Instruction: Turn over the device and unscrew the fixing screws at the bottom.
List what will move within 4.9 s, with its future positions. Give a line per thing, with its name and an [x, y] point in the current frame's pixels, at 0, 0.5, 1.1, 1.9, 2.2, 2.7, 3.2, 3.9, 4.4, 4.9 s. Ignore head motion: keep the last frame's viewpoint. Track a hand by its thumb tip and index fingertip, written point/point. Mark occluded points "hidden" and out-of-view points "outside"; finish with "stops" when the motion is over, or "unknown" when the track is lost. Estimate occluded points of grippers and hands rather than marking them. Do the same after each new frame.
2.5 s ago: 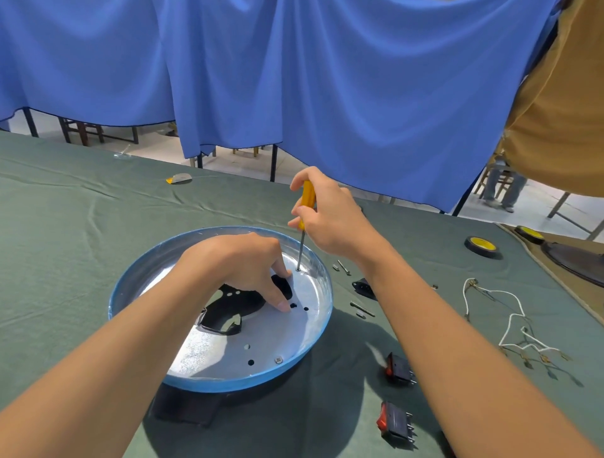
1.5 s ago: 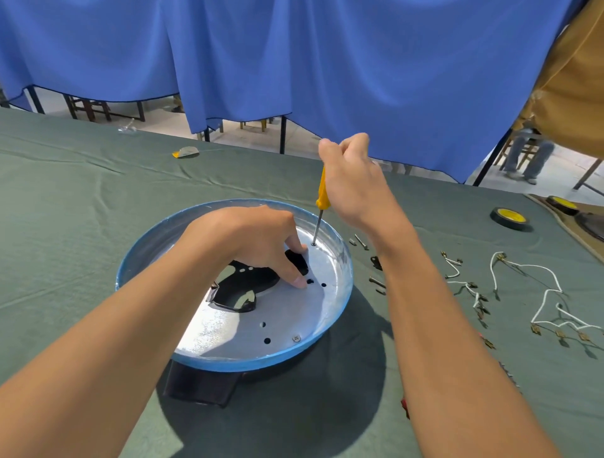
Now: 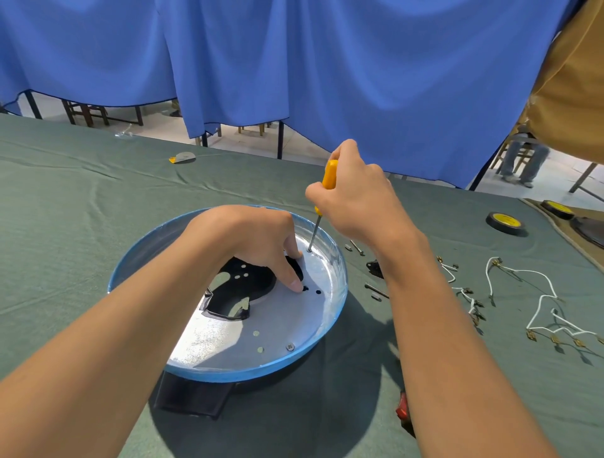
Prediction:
yellow-handled screwdriver: [322, 204] [323, 202] [324, 204] [321, 199] [322, 199] [321, 223] [329, 206] stops
right hand: [314, 182]/[329, 169] [306, 167]/[329, 171] [322, 178]/[330, 173] [321, 182]/[325, 155] [326, 183]/[316, 152] [330, 176]/[336, 171] [319, 188]/[338, 176] [319, 188]/[336, 177] [315, 183]/[335, 186] [310, 173]/[338, 177]

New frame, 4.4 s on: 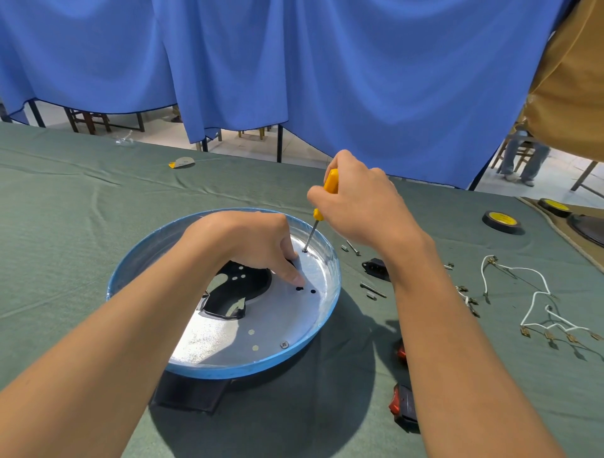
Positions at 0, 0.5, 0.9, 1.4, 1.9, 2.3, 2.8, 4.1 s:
yellow-handled screwdriver: [321, 210] [322, 210] [320, 208] [322, 210] [321, 208] [320, 208] [318, 222] [321, 208]
right hand: [307, 185]/[327, 187] [303, 175]/[330, 179] [305, 178]/[329, 173] [307, 176]/[328, 182] [318, 178]/[333, 174] [317, 184]/[325, 168] [314, 177]/[339, 173] [309, 178]/[332, 173]

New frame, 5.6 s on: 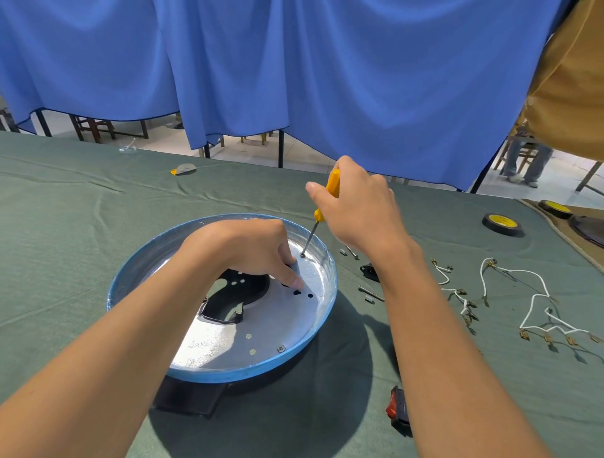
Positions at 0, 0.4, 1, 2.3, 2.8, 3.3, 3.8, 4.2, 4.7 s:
yellow-handled screwdriver: [321, 212] [323, 214] [350, 175] [315, 230] [311, 188] [321, 230] stops
left hand: [310, 282]/[297, 279] [308, 280]/[296, 278] [298, 286]/[297, 259] [301, 283]/[300, 265] [300, 286]/[297, 260] [300, 285]/[299, 263] stops
right hand: [310, 179]/[333, 185] [318, 184]/[335, 187] [337, 141]/[341, 148] [305, 258]/[314, 246] [294, 208]/[286, 199] [298, 251]/[304, 250] [300, 253]/[305, 254] [303, 249]/[303, 253] [309, 246]/[291, 258]

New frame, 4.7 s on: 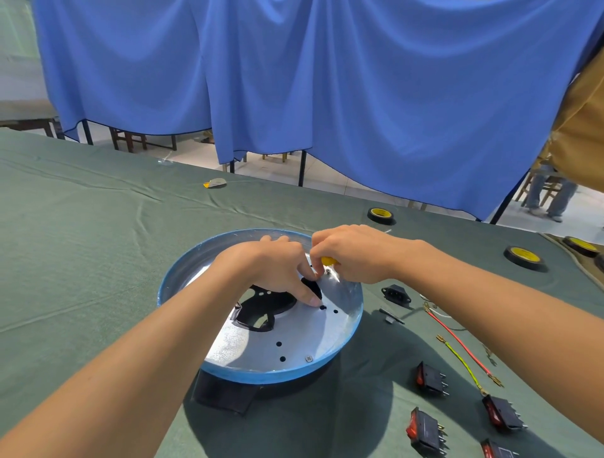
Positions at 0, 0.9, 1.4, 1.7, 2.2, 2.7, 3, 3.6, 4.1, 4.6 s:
yellow-handled screwdriver: [347, 252] [348, 250] [386, 215] [385, 273] [393, 228] [376, 199] [386, 293] [375, 260] [376, 295] [372, 271]
round metal pan with blue rim: [261, 305] [261, 305] [261, 305] [261, 305] [261, 305] [259, 304] [259, 303] [254, 280] [249, 303] [248, 293]
long silver screw: [327, 274] [328, 271] [358, 228] [366, 290] stops
left hand: [324, 299]/[323, 281] [323, 300]/[323, 276] [322, 300]/[323, 272] [322, 301]/[322, 273] [323, 301]/[322, 274] [321, 301]/[324, 272] [311, 282]/[306, 252] [295, 246]/[289, 236] [298, 269]/[291, 259] [291, 254]/[285, 245]
right hand: [334, 264]/[317, 274] [327, 262]/[328, 263] [366, 229]/[367, 229] [364, 277]/[362, 277] [374, 234]/[372, 236] [351, 197]/[359, 212] [349, 288]/[354, 294] [339, 236]/[338, 239] [346, 282]/[348, 294] [339, 259]/[343, 268]

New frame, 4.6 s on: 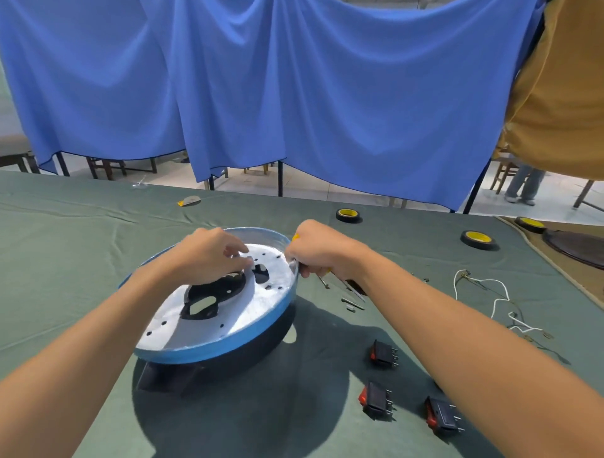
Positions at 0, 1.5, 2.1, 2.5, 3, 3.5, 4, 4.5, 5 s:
yellow-handled screwdriver: [326, 264] [316, 224] [301, 202] [310, 242] [326, 278] [306, 225] [297, 234] [285, 244] [289, 248]
round metal pan with blue rim: [210, 295] [205, 297] [190, 298] [174, 301] [166, 292] [172, 294] [173, 293] [170, 289] [169, 285]
black plastic base: [223, 357] [223, 357] [223, 357] [223, 357] [223, 357] [223, 357] [262, 302] stops
left hand: [254, 258]/[249, 251] [265, 285]/[234, 293] [257, 282]/[221, 293] [243, 290]/[203, 296] [232, 283]/[195, 291] [307, 296]/[277, 294] [277, 330]/[270, 327] [262, 348]/[256, 332] [269, 336]/[261, 329]
right hand: [296, 258]/[298, 264] [300, 202]/[291, 195] [300, 176]/[305, 175] [290, 243]/[291, 249] [298, 280]/[300, 282] [297, 192]/[299, 196] [287, 204]/[290, 204] [270, 218]/[272, 218] [270, 226]/[279, 224]

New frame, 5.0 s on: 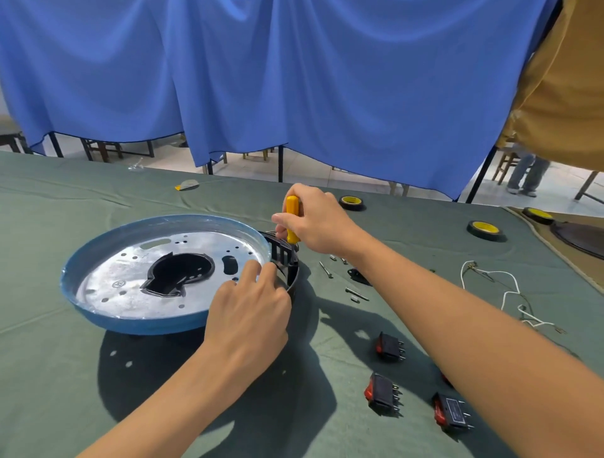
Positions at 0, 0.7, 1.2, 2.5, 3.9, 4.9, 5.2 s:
yellow-handled screwdriver: [293, 236] [285, 227] [321, 160] [332, 253] [319, 276] [339, 271] [336, 255]
round metal pan with blue rim: [166, 273] [156, 266] [160, 267] [178, 261] [210, 261] [218, 290] [223, 294]
black plastic base: [264, 288] [258, 274] [260, 267] [257, 273] [213, 320] [236, 363] [262, 356]
left hand: [271, 327]/[262, 320] [286, 283]/[267, 279] [273, 296]/[258, 296] [232, 306]/[245, 295] [237, 256]/[233, 264] [272, 282]/[274, 263] [279, 278]/[275, 254]
right hand: [273, 212]/[282, 210] [263, 219]/[273, 219] [311, 131]/[301, 128] [313, 268]/[323, 267] [288, 268]/[286, 267] [314, 276]/[320, 257] [308, 262]/[308, 260]

